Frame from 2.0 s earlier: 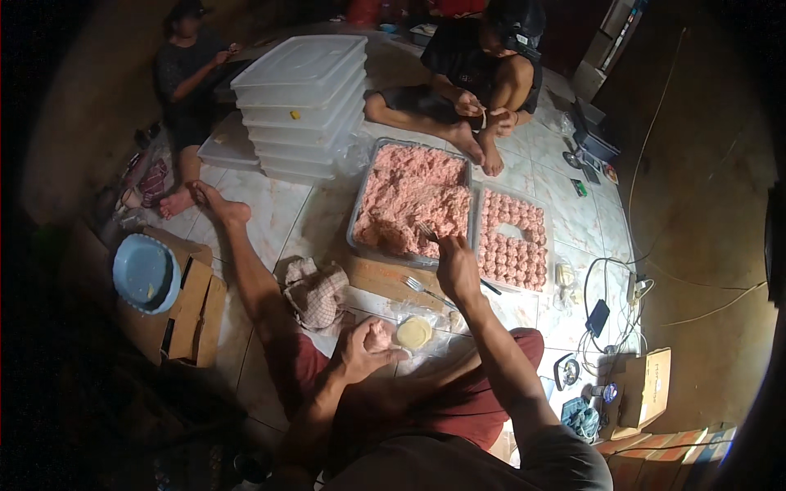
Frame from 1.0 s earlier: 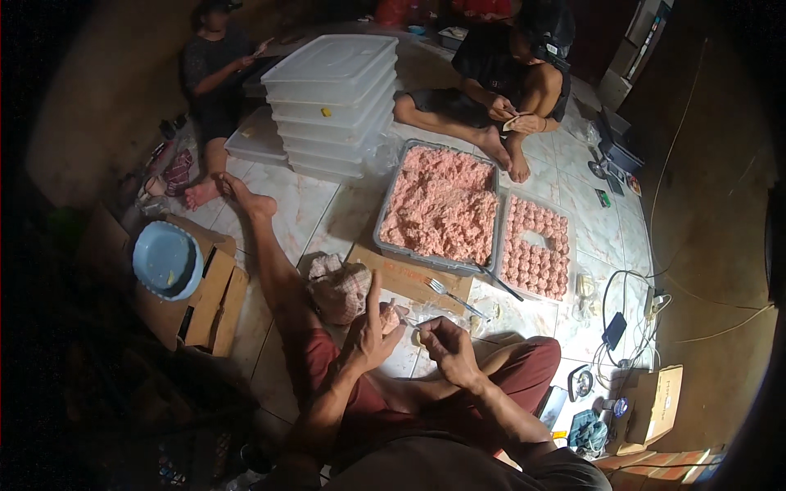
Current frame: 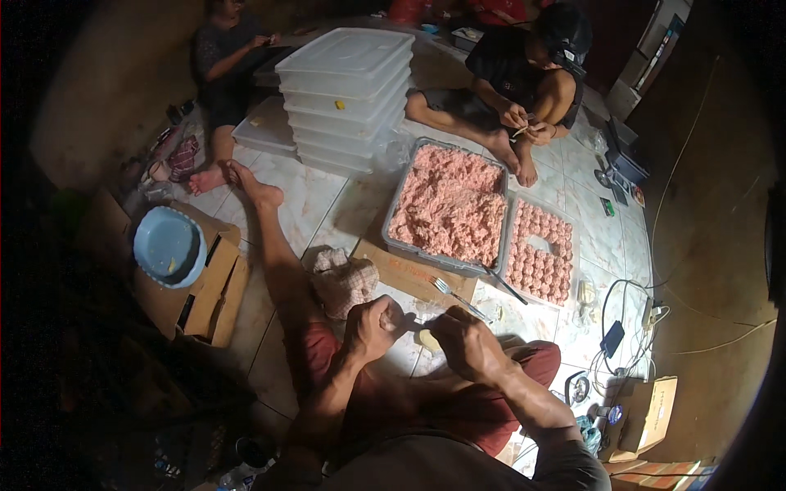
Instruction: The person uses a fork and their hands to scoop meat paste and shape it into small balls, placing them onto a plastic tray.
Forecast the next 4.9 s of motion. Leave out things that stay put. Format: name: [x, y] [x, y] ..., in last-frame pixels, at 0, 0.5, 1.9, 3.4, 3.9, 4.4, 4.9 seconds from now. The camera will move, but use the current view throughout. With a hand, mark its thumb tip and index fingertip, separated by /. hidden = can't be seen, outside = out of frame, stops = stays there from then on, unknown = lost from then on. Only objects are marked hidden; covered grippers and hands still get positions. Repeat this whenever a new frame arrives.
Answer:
metal fork: [418, 325] [423, 317] [440, 317] [457, 274] [457, 274] [464, 258] [504, 222]
meat dumpling in wrapper: [391, 319] [394, 316] [397, 323] [548, 244] hidden hidden hidden
left hand: [411, 317]/[393, 319] [419, 330]/[404, 319] [418, 339]/[405, 320] [396, 340]/[392, 321] [421, 343]/[416, 321] [425, 344]/[425, 338] [418, 324]/[409, 319]
right hand: [448, 334]/[438, 325] [452, 331]/[445, 327] [463, 331]/[459, 325] [550, 246]/[563, 229] [575, 226]/[581, 224] [458, 262]/[464, 267] [514, 230]/[515, 230]

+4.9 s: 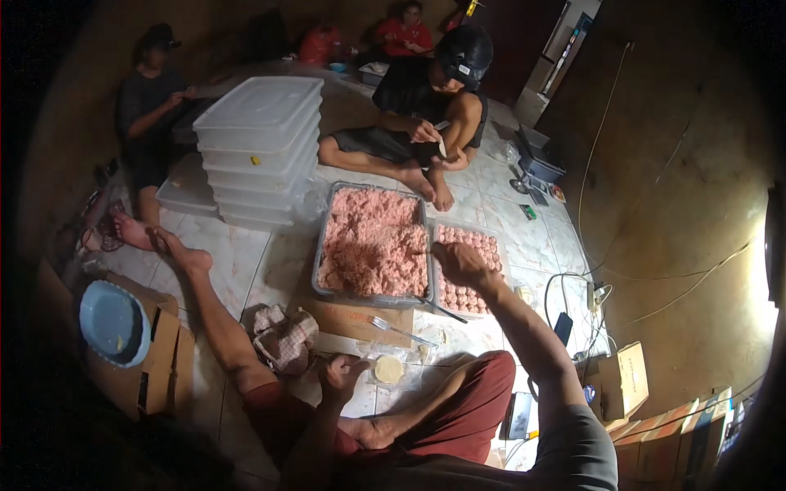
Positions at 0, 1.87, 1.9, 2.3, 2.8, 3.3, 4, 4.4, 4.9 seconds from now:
metal fork: [425, 252] [410, 254] [406, 257] [422, 265] [422, 265] [422, 265] [422, 265] [422, 265] [425, 249]
meat dumpling in wrapper: hidden hidden hidden [342, 344] [348, 363] [350, 371] [309, 336] [345, 367] [347, 363]
small bunch of yellow wrappers: hidden hidden hidden [364, 354] [390, 366] [378, 380] [385, 361] [384, 370] [384, 370]
left hand: [365, 365]/[355, 362] [350, 355]/[341, 357] [347, 352]/[338, 353] [333, 341]/[334, 337] [347, 362]/[344, 369] [368, 373]/[356, 366] [295, 340]/[296, 326] [351, 363]/[350, 359] [335, 349]/[347, 349]
right hand: [437, 256]/[438, 256] [423, 254]/[424, 256] [419, 257]/[421, 261] [368, 350]/[365, 347] [380, 360]/[384, 345] [369, 363]/[369, 375] [393, 369]/[397, 357] [429, 269]/[434, 261] [437, 253]/[439, 254]

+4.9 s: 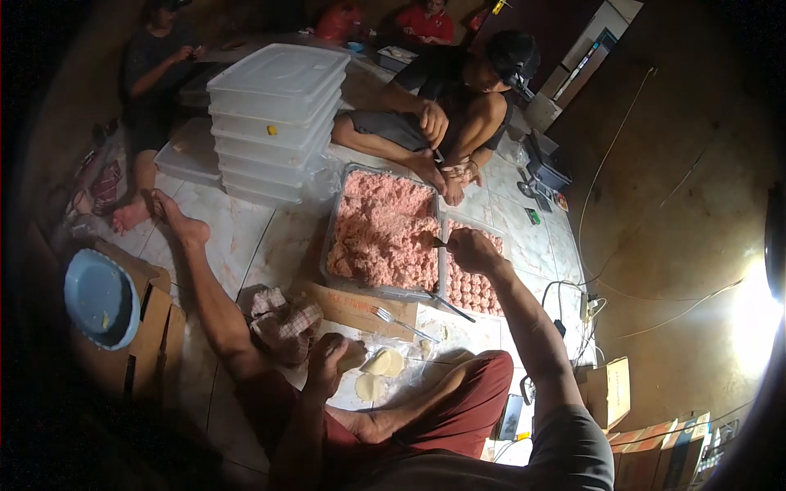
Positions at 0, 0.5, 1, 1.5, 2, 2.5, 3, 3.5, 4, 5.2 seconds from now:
metal fork: [438, 243] [382, 317] [373, 351] [385, 345] [429, 248] [425, 254] [397, 343] [377, 365] [401, 342] [378, 376]
meat dumpling in wrapper: [349, 354] [366, 301] [317, 333] [346, 355] [348, 363] [353, 358] [355, 365] [331, 357] [361, 372] [357, 360]
left hand: [338, 339]/[349, 339] [309, 294]/[365, 275] [271, 324]/[315, 297] [304, 324]/[363, 327] [314, 339]/[351, 343] [320, 335]/[362, 340] [321, 330]/[378, 342] [313, 334]/[342, 333] [372, 374]/[374, 364] [389, 371]/[369, 357]
right hand: [450, 248]/[451, 249] [396, 328]/[394, 323] [404, 361]/[389, 351] [403, 356]/[388, 348] [444, 251]/[442, 249] [444, 253]/[446, 251] [418, 352]/[402, 344] [396, 377]/[394, 369] [393, 352]/[386, 340] [389, 381]/[378, 381]

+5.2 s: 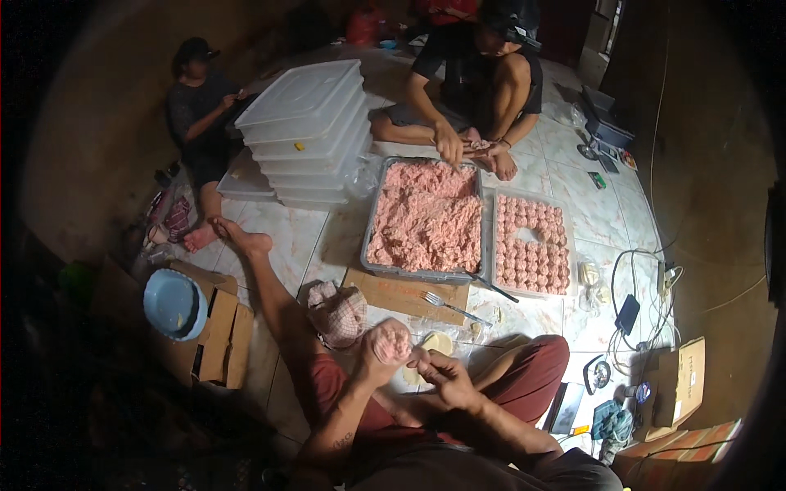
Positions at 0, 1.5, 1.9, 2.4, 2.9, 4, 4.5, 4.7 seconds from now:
metal fork: [414, 360] [440, 345] [412, 355] [485, 256] [476, 238] [467, 280] [498, 197] [489, 198]
meat dumpling in wrapper: [391, 342] [381, 348] [391, 344] [359, 357] [371, 362] [375, 347] [377, 354] [373, 354]
left hand: [422, 354]/[404, 340] [416, 365]/[399, 339] [422, 360]/[400, 341] [392, 370]/[380, 358] [398, 372]/[382, 361] [403, 359]/[389, 348] [403, 362]/[387, 362] [398, 361]/[383, 361]
right hand: [424, 364]/[413, 364] [437, 360]/[430, 365] [429, 367]/[425, 359] [495, 263]/[491, 261] [490, 236]/[492, 237] [471, 291]/[470, 288] [503, 195]/[506, 199] [494, 202]/[497, 204]

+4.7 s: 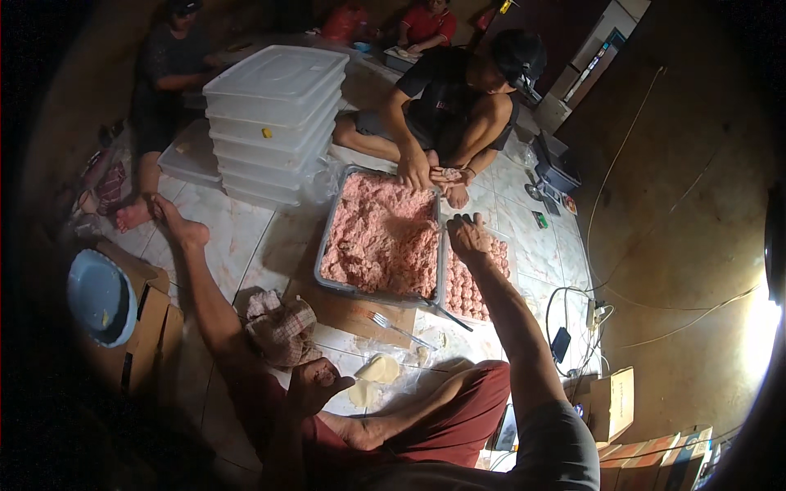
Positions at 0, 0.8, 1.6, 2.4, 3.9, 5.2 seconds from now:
metal fork: [440, 222] [422, 279] [367, 367] [388, 284] [391, 299] [429, 280]
meat dumpling in wrapper: [323, 377] [336, 376] [347, 366] [322, 370] [470, 259] hidden
left hand: [352, 385]/[334, 384] [369, 389]/[350, 375] [364, 369]/[353, 364] [355, 389]/[332, 361] [320, 378]/[315, 372] [349, 378]/[343, 362]
right hand: [451, 229]/[452, 231] [445, 295]/[442, 292] [408, 383]/[402, 378] [422, 301]/[421, 298] [473, 266]/[478, 248] [435, 298]/[441, 300]

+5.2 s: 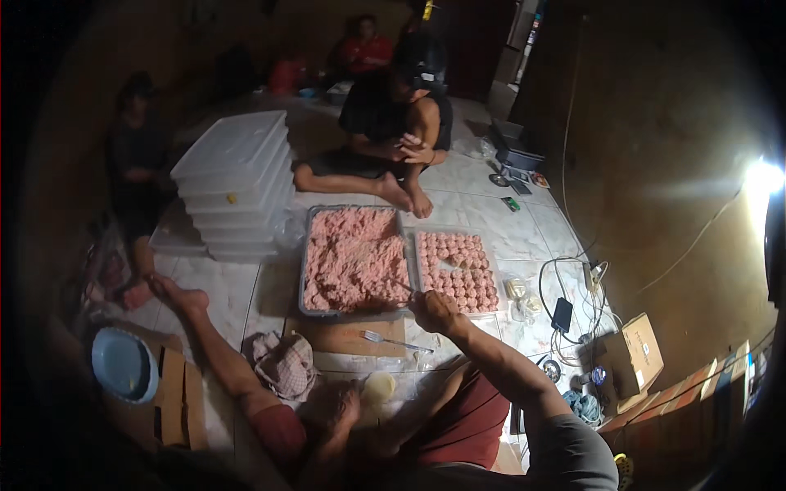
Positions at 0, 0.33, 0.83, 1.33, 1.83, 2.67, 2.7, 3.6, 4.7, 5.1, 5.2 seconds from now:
metal fork: [407, 290] [405, 287] [405, 287] [405, 287] [403, 266] [411, 256] [411, 254] [399, 239] [401, 276] [383, 340] [379, 351]
round dumpling wrapper: hidden hidden hidden hidden hidden hidden hidden [369, 401] [359, 374] [364, 338] [358, 348]
left hand: [364, 398]/[356, 385] [363, 380]/[356, 374] [365, 384]/[356, 377] [365, 387]/[367, 393] [374, 401]/[365, 394] [372, 402]/[364, 394] [373, 405]/[364, 396] [371, 395]/[365, 393] [342, 362]/[364, 359] [311, 339]/[359, 317] [305, 346]/[353, 321]
right hand: [415, 304]/[421, 305] [413, 292]/[426, 283] [386, 358]/[387, 357] [413, 312]/[412, 301] [406, 277]/[412, 275] [422, 248]/[421, 249] [424, 246]/[423, 247] [413, 237]/[413, 238] [414, 279]/[413, 278] [399, 352]/[390, 341] [393, 363]/[383, 351]

